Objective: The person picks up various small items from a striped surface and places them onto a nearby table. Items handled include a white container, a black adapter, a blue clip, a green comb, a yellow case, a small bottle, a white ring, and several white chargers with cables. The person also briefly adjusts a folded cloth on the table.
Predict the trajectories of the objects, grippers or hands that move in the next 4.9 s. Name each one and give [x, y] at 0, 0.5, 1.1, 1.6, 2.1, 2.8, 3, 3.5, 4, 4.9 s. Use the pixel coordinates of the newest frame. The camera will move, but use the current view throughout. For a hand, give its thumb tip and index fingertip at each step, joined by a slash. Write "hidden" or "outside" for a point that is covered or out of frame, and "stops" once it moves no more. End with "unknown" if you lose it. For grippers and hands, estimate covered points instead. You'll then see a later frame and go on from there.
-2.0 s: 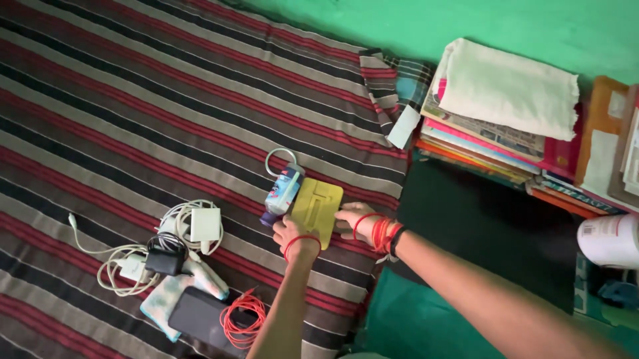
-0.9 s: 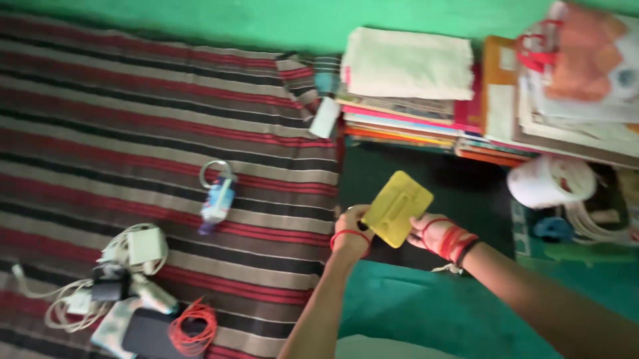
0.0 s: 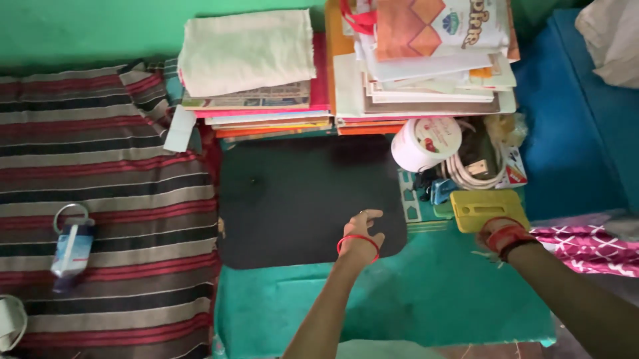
yellow plastic case: [488, 210] [489, 219] [478, 215] [483, 216] [499, 223] stops
small bottle with blue label: [72, 254] [72, 254] [72, 254] [72, 254] [72, 254] [72, 254] [72, 254] [50, 274] [84, 270] [107, 255]
left hand: [380, 236]/[380, 213] [384, 227]/[383, 206] [377, 230]/[377, 210] [365, 230]/[362, 210] [320, 222]/[317, 205] [154, 282]/[126, 274] [112, 291]/[55, 300] [105, 284]/[63, 282] [113, 292]/[93, 282] [159, 256]/[139, 242]
right hand: [480, 239]/[484, 239] [478, 240]/[479, 235] [475, 235]/[477, 234] [464, 215]/[464, 217] [378, 169]/[377, 162] [159, 266]/[171, 239] [132, 270]/[144, 241] [110, 278]/[95, 251] [132, 276]/[129, 250] [143, 280]/[150, 240]

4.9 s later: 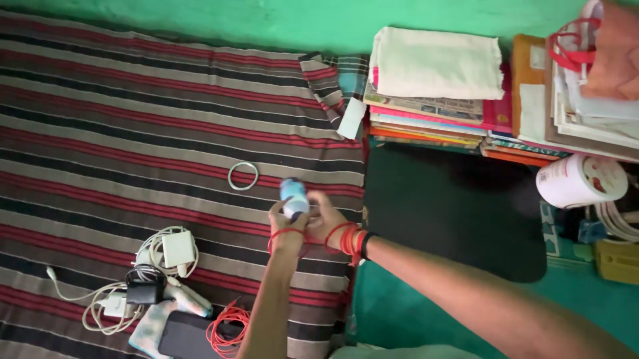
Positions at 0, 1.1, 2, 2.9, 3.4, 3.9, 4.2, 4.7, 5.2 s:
small bottle with blue label: [294, 199] [631, 185] outside outside outside outside stops
left hand: [307, 216]/[286, 201] [528, 210]/[520, 184] [633, 223]/[618, 173] [613, 215]/[600, 172] [599, 211]/[586, 169] [564, 199]/[559, 161] [495, 196]/[487, 167] [335, 225]/[329, 200] [275, 234]/[258, 203]
right hand: [299, 232]/[304, 199] [621, 189]/outside outside outside outside [582, 193]/[582, 189] [503, 194]/[493, 186] [343, 229]/[333, 217] [275, 227]/[264, 210]

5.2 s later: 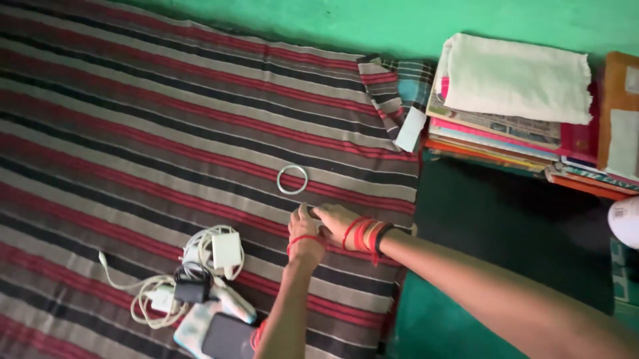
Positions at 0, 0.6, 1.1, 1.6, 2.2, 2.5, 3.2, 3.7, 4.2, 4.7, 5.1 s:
white ring bangle: [293, 179] [293, 179] [311, 202] [321, 223] [352, 225] [402, 225] [630, 288] outside [635, 304] outside outside
left hand: [317, 235]/[303, 201] [318, 234]/[299, 194] [321, 230]/[310, 206] [324, 249]/[315, 219] [342, 223]/[342, 214] [380, 216]/[402, 210] [601, 267]/[604, 268] outside/[630, 285] [631, 303]/[617, 287] [614, 301]/[604, 286] [593, 300]/[583, 285]
right hand: [320, 229]/[309, 211] [321, 220]/[304, 201] [326, 222]/[320, 213] [330, 224]/[327, 219] [348, 229]/[352, 226] [393, 236]/[396, 230] [585, 293]/[582, 260] [608, 309]/[618, 276] [612, 321]/[610, 284] [628, 318]/[631, 290] [624, 299]/[629, 293]

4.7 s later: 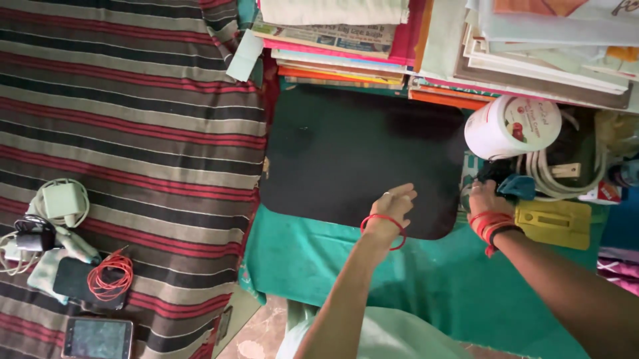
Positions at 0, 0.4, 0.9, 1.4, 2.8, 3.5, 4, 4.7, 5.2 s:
white charger with coiled cable: [62, 200] [62, 200] [62, 200] [62, 200] [109, 196] [132, 187] [137, 187] [154, 191] [142, 191]
left hand: [405, 198]/[411, 186] [385, 199]/[390, 187] [322, 191]/[329, 177] [224, 198]/[225, 181] [121, 200]/[142, 228] [148, 201]/[161, 201] [156, 201]/[168, 200] [155, 193]/[157, 206] [140, 194]/[135, 220]
right hand: [469, 214]/[475, 187] [465, 197]/[472, 191] [364, 185]/[366, 177] [236, 213]/[240, 201] [114, 212]/[119, 191] [126, 195]/[117, 152] [108, 194]/[92, 166] [147, 174]/[153, 165] [152, 178]/[157, 175]

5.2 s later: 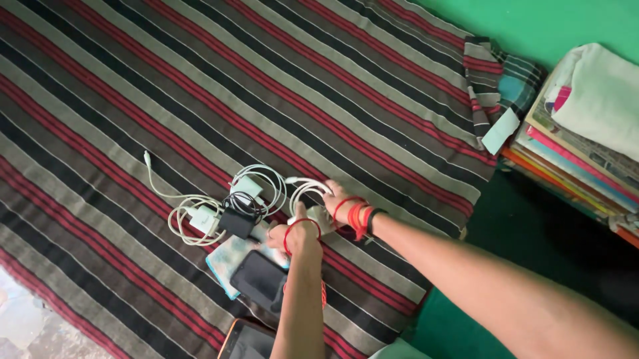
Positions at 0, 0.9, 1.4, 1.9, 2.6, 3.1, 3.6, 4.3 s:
white charger with coiled cable: [313, 206] [323, 213] [348, 213] [431, 225] [578, 275] [607, 274] [608, 280] [628, 296]
left hand: [303, 206]/[275, 226] [315, 205]/[296, 239] [329, 202]/[332, 216] [412, 206]/[394, 216] [559, 273]/[543, 261] [596, 278]/[576, 263] [603, 284]/[584, 265] [601, 310]/[585, 276]
right hand: [323, 196]/[319, 192] [314, 212]/[330, 203] [349, 212]/[359, 197] [440, 221]/[433, 205] [589, 277]/[576, 258] [618, 279]/[608, 269] [612, 284]/[607, 278] outside

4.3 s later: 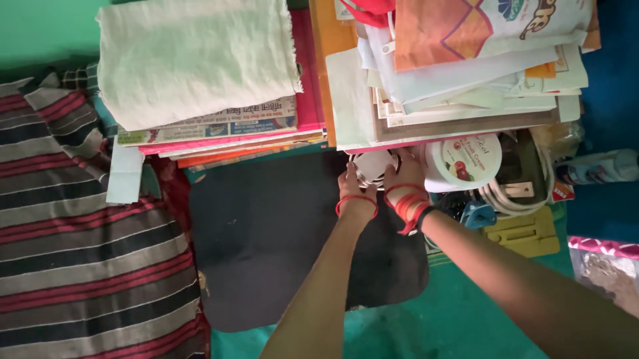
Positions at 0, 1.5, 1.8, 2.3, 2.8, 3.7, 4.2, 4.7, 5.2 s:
white charger with coiled cable: [373, 166] [329, 154] stops
white paper slip: [125, 172] [125, 172] [106, 158] [131, 165] [133, 171] [186, 186] [238, 94] [244, 51] hidden
folded white cloth: [199, 60] [199, 60] [199, 60] [199, 60] [199, 60] [179, 30] outside outside outside
striped bedsheet: [98, 221] [98, 221] [98, 221] outside outside outside stops
left hand: [373, 186]/[348, 162] [145, 230]/[100, 205] [134, 217]/[98, 193] [95, 115]/[49, 108] [57, 63]/[60, 75] [195, 120]/[186, 44] [155, 11]/outside [153, 16]/outside [176, 68]/[183, 9]
right hand: [389, 164]/[391, 147] [129, 202]/[125, 171] [112, 180]/[114, 163] [137, 162]/[146, 161] [142, 171]/[148, 163] [187, 187]/[203, 182] [243, 100]/[246, 109] [277, 43]/[280, 42] [274, 20]/[274, 15]

